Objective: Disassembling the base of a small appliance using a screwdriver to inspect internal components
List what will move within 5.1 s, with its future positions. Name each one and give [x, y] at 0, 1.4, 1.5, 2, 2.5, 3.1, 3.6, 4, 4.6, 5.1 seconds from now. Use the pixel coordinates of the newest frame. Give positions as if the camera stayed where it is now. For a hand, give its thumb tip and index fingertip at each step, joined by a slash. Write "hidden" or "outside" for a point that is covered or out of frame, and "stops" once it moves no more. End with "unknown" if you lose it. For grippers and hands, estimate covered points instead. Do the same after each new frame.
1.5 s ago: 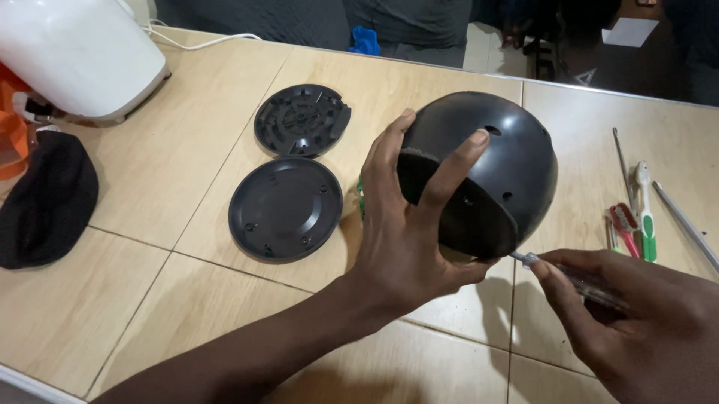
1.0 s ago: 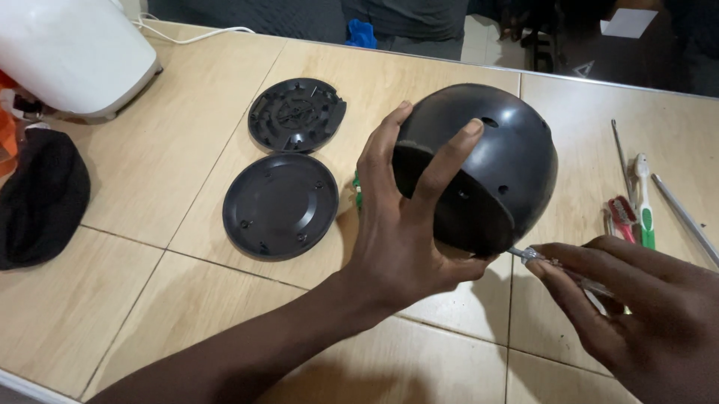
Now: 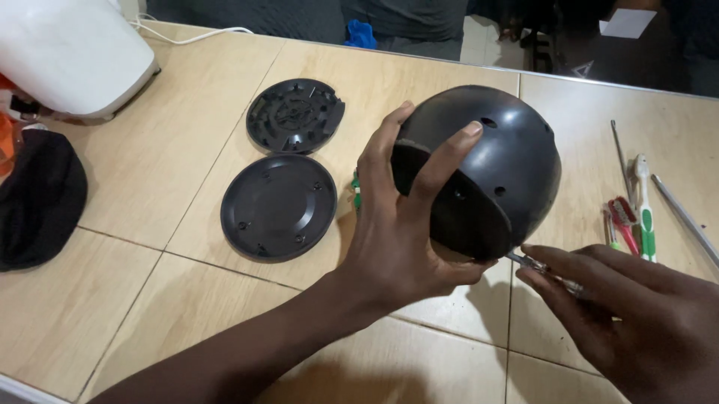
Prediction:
clear-handled screwdriver: [557, 278] [557, 287] [547, 287] [540, 276] [556, 284] [567, 295] [556, 287] [556, 291] [553, 287] [541, 284]
left hand: [494, 261]/[472, 140] [492, 258]/[482, 150] [496, 260]/[482, 151] [501, 266]/[474, 138] [505, 260]/[483, 146] [502, 263]/[479, 144] [500, 270]/[480, 145] [499, 267]/[481, 146] [501, 268]/[481, 147] [507, 273]/[478, 148]
right hand: [526, 274]/[534, 253] [516, 283]/[546, 260] [512, 292]/[544, 261] [532, 280]/[533, 269] [514, 276]/[541, 286] [524, 276]/[536, 265] [533, 280]/[540, 269] [526, 280]/[536, 273] [530, 275]/[539, 277] [527, 278]/[532, 275]

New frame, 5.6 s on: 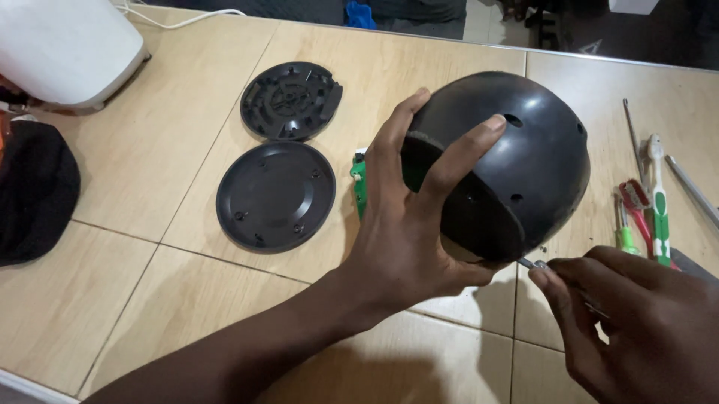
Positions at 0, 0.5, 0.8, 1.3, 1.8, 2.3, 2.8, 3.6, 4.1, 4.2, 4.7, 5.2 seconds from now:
clear-handled screwdriver: [567, 287] [556, 280] [562, 277] [559, 284] [543, 273] [555, 294] [530, 273] [528, 267] [563, 285] [560, 286] [545, 283] [556, 291]
right hand: [536, 268]/[541, 282] [534, 267]/[543, 259] [533, 265]/[545, 275] [525, 266]/[536, 274] [529, 262]/[540, 267] [533, 301]/[548, 282] [534, 285]/[533, 263] [539, 288]/[531, 259] [526, 277]/[549, 268] [522, 279]/[549, 272] [530, 288]/[536, 279] [527, 274]/[537, 281]

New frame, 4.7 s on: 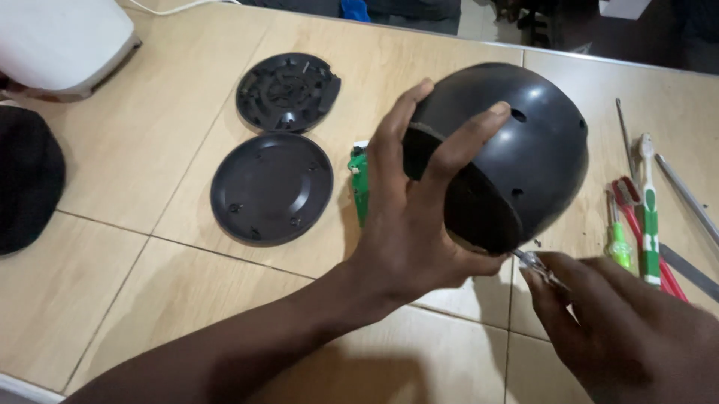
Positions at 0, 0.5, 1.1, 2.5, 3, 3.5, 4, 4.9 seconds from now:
black rounded appliance housing: [495, 157] [498, 160] [492, 159] [502, 160] [508, 168] [504, 168] [510, 170] [504, 164]
clear-handled screwdriver: [546, 274] [556, 281] [558, 289] [557, 282] [571, 301] [564, 297] [577, 304] [584, 295]
left hand: [514, 248]/[492, 124] [523, 249]/[496, 130] [504, 242]/[487, 125] [524, 263]/[498, 135] [521, 254]/[498, 138] [514, 256]/[493, 140] [522, 265]/[496, 144] [521, 262]/[490, 132]
right hand: [532, 278]/[538, 269] [528, 265]/[537, 272] [522, 274]/[540, 268] [529, 275]/[544, 266] [539, 291]/[547, 287] [552, 297]/[555, 279] [540, 284]/[542, 283] [538, 274]/[547, 270]

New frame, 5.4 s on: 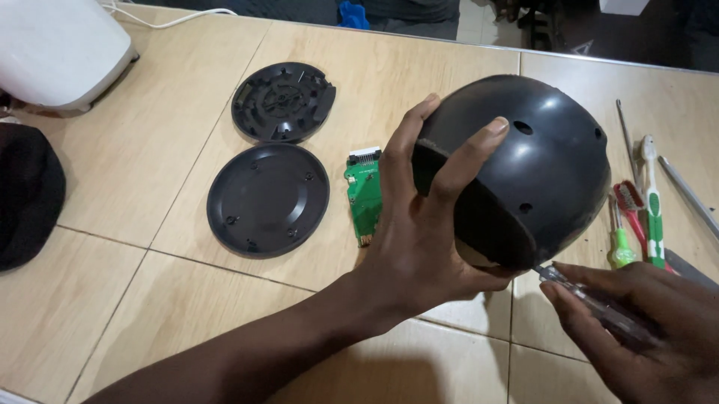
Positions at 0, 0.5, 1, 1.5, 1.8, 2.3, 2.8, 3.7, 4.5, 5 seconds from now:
black rounded appliance housing: [511, 171] [517, 172] [520, 172] [526, 174] [520, 175] [520, 175] [526, 175] [524, 173] stops
clear-handled screwdriver: [595, 305] [585, 309] [581, 312] [585, 313] [588, 320] [581, 310] [583, 316] [561, 301] [574, 298] [570, 300]
left hand: [528, 264]/[494, 138] [533, 268]/[501, 142] [515, 272]/[512, 146] [541, 268]/[520, 159] [531, 268]/[510, 155] [536, 270]/[509, 153] [538, 262]/[519, 160] [529, 257]/[522, 158] [523, 262]/[513, 150] [528, 255]/[521, 156]
right hand: [550, 288]/[558, 275] [547, 295]/[557, 279] [545, 295]/[550, 282] [542, 288]/[545, 315] [546, 293]/[560, 297] [547, 287]/[548, 292] [540, 302]/[545, 294] [552, 298]/[557, 284] [550, 289]/[555, 276] [555, 292]/[551, 274]

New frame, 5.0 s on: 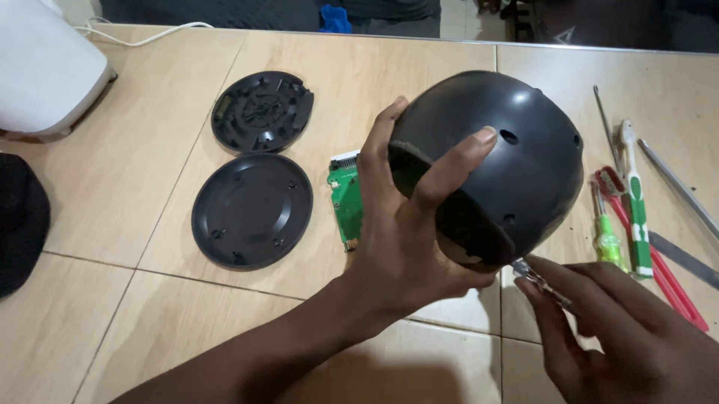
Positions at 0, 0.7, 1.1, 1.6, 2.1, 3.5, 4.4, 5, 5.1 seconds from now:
black rounded appliance housing: [486, 168] [488, 168] [488, 171] [483, 170] [491, 170] [486, 172] [498, 178] [481, 171] [478, 165]
clear-handled screwdriver: [548, 291] [559, 292] [559, 301] [545, 296] [549, 297] [531, 285] [528, 295] [544, 288] [513, 267]
left hand: [506, 248]/[481, 151] [517, 250]/[484, 159] [506, 256]/[484, 152] [516, 254]/[465, 153] [503, 256]/[484, 150] [519, 263]/[485, 149] [510, 263]/[501, 159] [515, 262]/[484, 150] [514, 266]/[480, 146]
right hand: [534, 283]/[528, 266] [525, 280]/[534, 289] [526, 289]/[539, 280] [521, 280]/[521, 271] [518, 289]/[542, 280] [530, 288]/[540, 277] [523, 285]/[541, 272] [516, 272]/[518, 269] [516, 276]/[525, 269]

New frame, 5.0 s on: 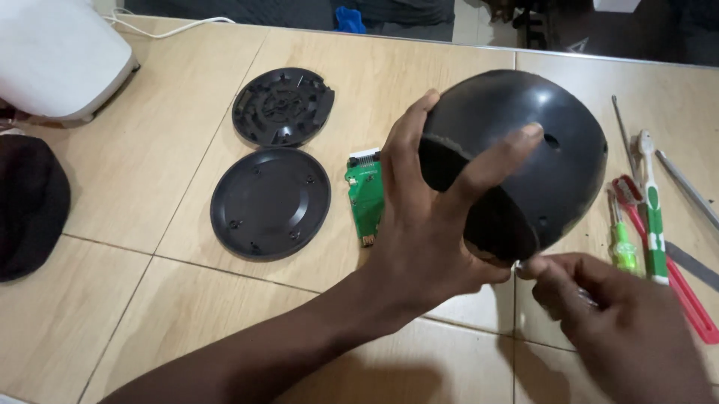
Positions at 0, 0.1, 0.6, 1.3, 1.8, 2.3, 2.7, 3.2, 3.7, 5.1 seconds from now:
black rounded appliance housing: [512, 165] [509, 159] [504, 159] [500, 159] [500, 158] [503, 160] [497, 158] [504, 160] stops
clear-handled screwdriver: [565, 286] [534, 265] [544, 272] [533, 269] [557, 275] [558, 276] [542, 269] [557, 276] [572, 289] [569, 291]
left hand: [539, 258]/[523, 141] [537, 262]/[518, 137] [523, 256]/[504, 131] [521, 249]/[504, 138] [529, 252]/[502, 139] [526, 248]/[505, 139] [517, 249]/[493, 134] [525, 253]/[497, 135] [531, 247]/[502, 141] [521, 250]/[494, 137]
right hand: [536, 270]/[539, 266] [536, 274]/[546, 267] [530, 268]/[537, 258] [520, 274]/[539, 286] [522, 267]/[531, 297] [518, 258]/[516, 294] [538, 259]/[537, 261] [526, 276]/[541, 265] [528, 271]/[533, 277] [530, 276]/[541, 270]

